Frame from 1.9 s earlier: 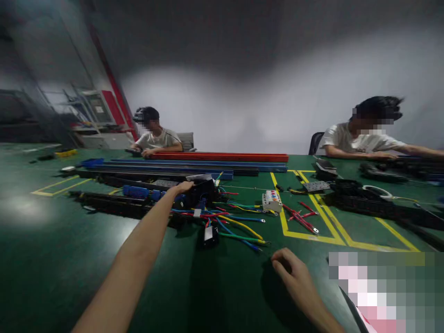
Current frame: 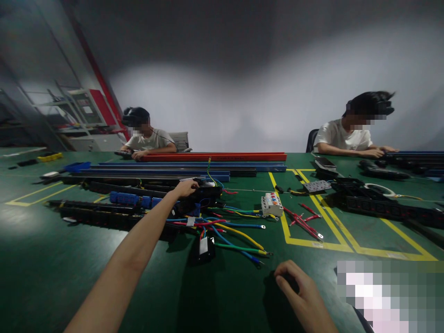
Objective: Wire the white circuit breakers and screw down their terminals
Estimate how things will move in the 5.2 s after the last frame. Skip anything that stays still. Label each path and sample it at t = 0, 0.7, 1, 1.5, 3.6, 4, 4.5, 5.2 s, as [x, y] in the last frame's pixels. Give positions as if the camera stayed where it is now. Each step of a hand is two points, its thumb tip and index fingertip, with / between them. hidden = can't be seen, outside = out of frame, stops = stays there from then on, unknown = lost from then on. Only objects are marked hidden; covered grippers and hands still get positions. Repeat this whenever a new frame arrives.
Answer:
long black socket strip with wires: [153, 188] [155, 190] [152, 189] [144, 179] [164, 188] [153, 178] [101, 265] [137, 265]
left hand: [197, 188]/[199, 186] [198, 191]/[198, 188] [197, 189]/[196, 187] [192, 176]/[191, 174] [206, 194]/[211, 180] [182, 187]/[192, 170] [115, 292]/[141, 259] [167, 297]/[173, 260]

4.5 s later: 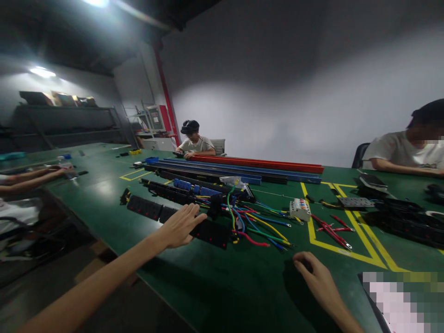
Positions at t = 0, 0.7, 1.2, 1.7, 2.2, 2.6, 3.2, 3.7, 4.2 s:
long black socket strip with wires: [178, 219] [193, 228] [190, 229] stops
white circuit breaker with orange switch: [300, 215] [300, 215] [300, 215] [300, 215] [299, 212] [308, 215] [282, 259] stops
left hand: [193, 230]/[206, 217] [215, 248]/[219, 228] [234, 248]/[235, 229] [288, 277]/[286, 270] [269, 250]/[267, 246] [262, 254]/[258, 248] [261, 252]/[263, 252] [262, 256]/[263, 256] [262, 257]/[262, 259]
right hand: [296, 258]/[294, 259] [298, 262]/[296, 262] [298, 262]/[295, 262] [311, 223]/[308, 213] [301, 213]/[306, 210] [316, 217]/[316, 215] [290, 253]/[287, 248] [287, 251]/[286, 247] [281, 265]/[282, 253]

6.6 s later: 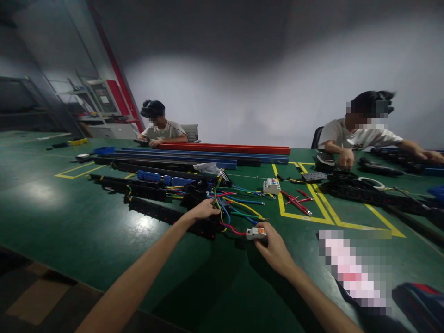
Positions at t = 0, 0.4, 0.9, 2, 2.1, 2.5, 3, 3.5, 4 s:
left hand: [220, 211]/[224, 208] [220, 213]/[226, 203] [219, 231]/[220, 220] [239, 231]/[243, 226] [239, 231]/[242, 231] [241, 230]/[243, 229] [234, 236]/[237, 225] [228, 222]/[231, 219] [241, 232]/[244, 220]
right hand: [259, 239]/[255, 228] [258, 239]/[255, 228] [258, 237]/[258, 219] [260, 235]/[260, 217] [259, 235]/[257, 223] [260, 234]/[257, 224] [265, 236]/[263, 213] [266, 232]/[262, 215] [265, 231]/[263, 214]

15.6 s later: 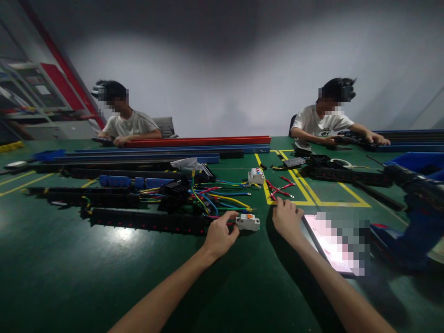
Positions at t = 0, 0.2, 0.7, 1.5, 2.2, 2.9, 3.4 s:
short red wire with ring terminal: [275, 201] [271, 212] [270, 221] stops
right hand: [277, 207]/[278, 198] [280, 216]/[274, 210] [276, 219]/[271, 220] [273, 223]/[268, 223] [294, 214]/[281, 205] [286, 223]/[281, 221] [270, 224]/[268, 223]

